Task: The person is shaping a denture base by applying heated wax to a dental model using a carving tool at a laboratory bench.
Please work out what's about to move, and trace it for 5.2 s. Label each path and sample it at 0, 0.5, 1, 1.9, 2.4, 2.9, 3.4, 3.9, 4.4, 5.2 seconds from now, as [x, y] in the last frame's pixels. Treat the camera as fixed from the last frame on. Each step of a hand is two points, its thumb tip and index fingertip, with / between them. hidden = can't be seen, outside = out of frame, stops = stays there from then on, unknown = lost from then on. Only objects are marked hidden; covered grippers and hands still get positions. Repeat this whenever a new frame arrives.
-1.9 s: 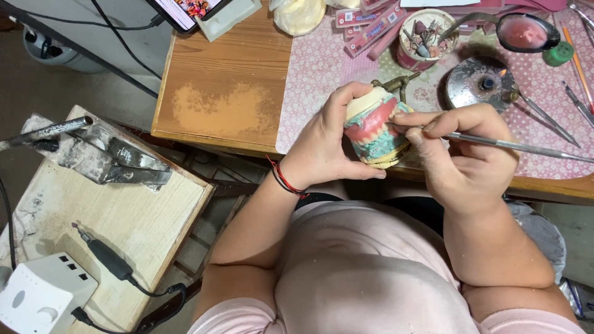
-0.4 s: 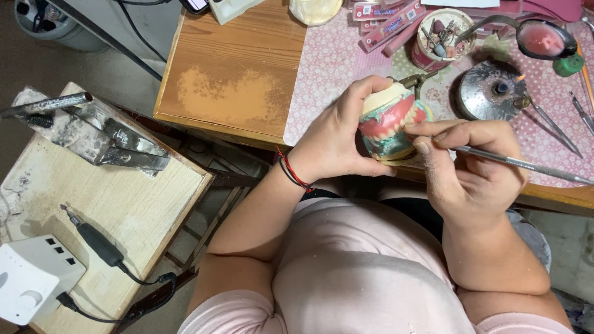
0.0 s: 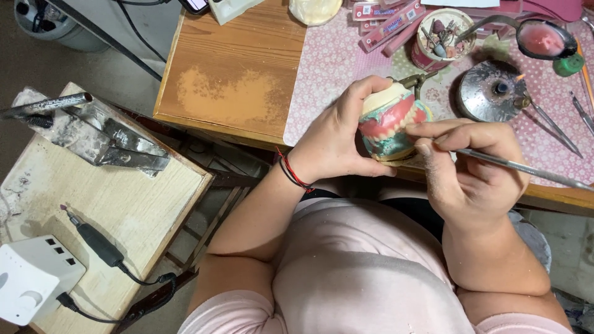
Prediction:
dental model with pink wax denture on articulator: [393, 122] [391, 122] [391, 123] [392, 123] [391, 123] [391, 124] [393, 123] [393, 122] [398, 119] [405, 95]
long metal wax carving tool: [504, 162] [503, 173] [508, 149] [515, 142] [512, 146] [511, 149] [517, 140] [454, 214] [481, 214] [471, 172]
left hand: [391, 174]/[385, 85] [391, 175]/[384, 85] [394, 175]/[385, 84] [394, 174]/[382, 84] [394, 174]/[383, 85] [391, 175]/[383, 86] [394, 174]/[382, 84] [386, 165]/[386, 85] [389, 162]/[391, 80] [379, 124]/[424, 65]
right hand: [425, 140]/[445, 147] [427, 135]/[439, 147] [432, 130]/[453, 138] [432, 129]/[456, 134] [431, 129]/[452, 135] [429, 132]/[450, 137] [436, 130]/[461, 135] [395, 191]/[400, 192] [405, 180]/[426, 189] [407, 154]/[425, 158]

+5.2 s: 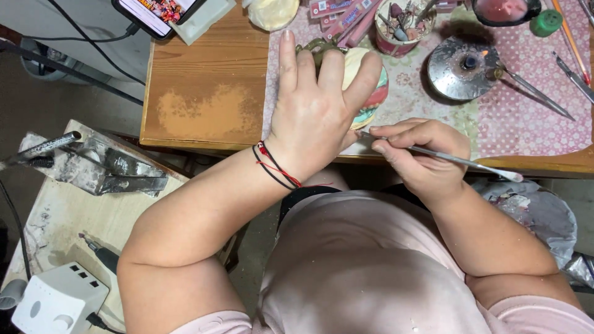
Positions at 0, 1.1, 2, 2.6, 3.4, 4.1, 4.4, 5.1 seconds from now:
dental model with pink wax denture on articulator: [365, 87] [333, 87] [331, 89] [334, 89] [328, 89] [339, 92] [317, 86] [319, 95]
long metal wax carving tool: [439, 155] [451, 122] [459, 119] outside outside [481, 103] [450, 101] [411, 102]
left hand: [349, 118]/[373, 56] [342, 130]/[325, 49] [342, 121]/[320, 58] [308, 125]/[326, 54] [283, 87]/[324, 41] [350, 136]/[324, 53] [343, 131]/[287, 50] [343, 138]/[295, 58]
right hand: [375, 145]/[393, 147] [400, 123]/[421, 123] [409, 119]/[434, 120] outside [580, 31]/[591, 47] [416, 102]/[434, 97] [370, 92]/[393, 91] [354, 93]/[378, 94]

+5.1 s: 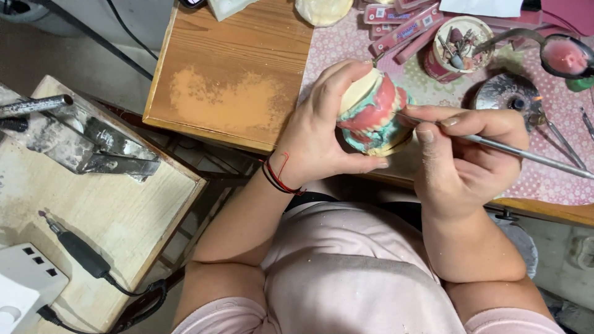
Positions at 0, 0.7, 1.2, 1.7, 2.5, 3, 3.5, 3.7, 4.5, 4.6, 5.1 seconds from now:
long metal wax carving tool: [497, 146] [486, 141] [494, 136] [492, 143] [496, 156] [497, 158] [504, 144] [502, 125] [491, 138] [491, 148] [481, 154]
right hand: [428, 122]/[455, 128] [423, 119]/[448, 127] [427, 121]/[457, 129] [420, 122]/[447, 131] [423, 126]/[446, 140] [430, 131]/[447, 140] [432, 122]/[453, 134] [432, 114]/[464, 116] [428, 122]/[459, 124] [426, 125]/[457, 131] [421, 131]/[449, 136]

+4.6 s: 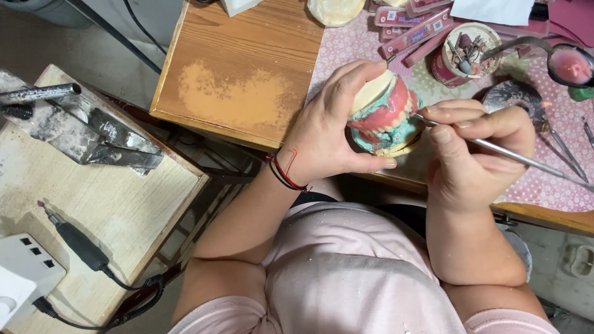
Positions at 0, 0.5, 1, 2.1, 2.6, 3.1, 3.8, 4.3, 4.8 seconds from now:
dental model with pink wax denture on articulator: [384, 111] [384, 111] [383, 112] [411, 121] [419, 115] [410, 109] [418, 109] stops
long metal wax carving tool: [503, 151] [493, 157] [496, 154] outside outside outside [527, 160] [517, 163] [513, 166]
left hand: [394, 163]/[381, 68] [395, 163]/[379, 70] [394, 163]/[378, 69] [405, 169]/[419, 77] [416, 164]/[424, 66] [405, 162]/[406, 70] [419, 158]/[414, 78] [420, 156]/[419, 83] [423, 157]/[421, 81]
right hand: [438, 126]/[469, 133] [434, 132]/[461, 138] [441, 133]/[467, 137] outside outside [552, 124]/[590, 131] [473, 124]/[498, 137] [466, 131]/[493, 142] [463, 135]/[489, 147]

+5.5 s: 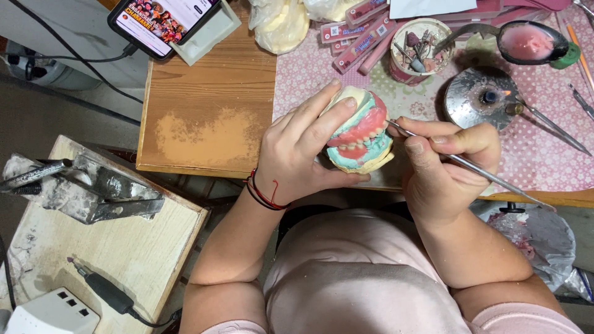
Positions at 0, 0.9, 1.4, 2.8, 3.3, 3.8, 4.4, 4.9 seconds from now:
long metal wax carving tool: [470, 164] [474, 161] [477, 166] [496, 147] [482, 150] [492, 144] [474, 156] [472, 158]
right hand: [415, 142]/[445, 149] [416, 140]/[445, 144] [412, 146]/[440, 150] [420, 131]/[449, 135] [414, 138]/[443, 142] [416, 137]/[444, 137] [407, 130]/[438, 138] [405, 133]/[438, 141]

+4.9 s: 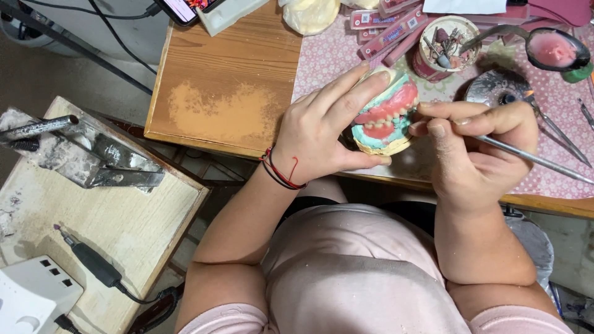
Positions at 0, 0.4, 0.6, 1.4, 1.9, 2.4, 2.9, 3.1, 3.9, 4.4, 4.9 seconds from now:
long metal wax carving tool: [504, 147] [509, 143] [511, 140] [511, 159] [515, 142] [522, 125] [525, 125] [527, 110] [526, 112] [519, 116] [521, 112]
right hand: [438, 119]/[470, 128] [441, 115]/[470, 126] [441, 115]/[471, 125] [439, 122]/[464, 136] [442, 116]/[472, 128] [448, 106]/[481, 114] [448, 109]/[480, 119] [459, 100]/[492, 102] [453, 105]/[484, 106] [445, 105]/[476, 107] [448, 104]/[479, 103]

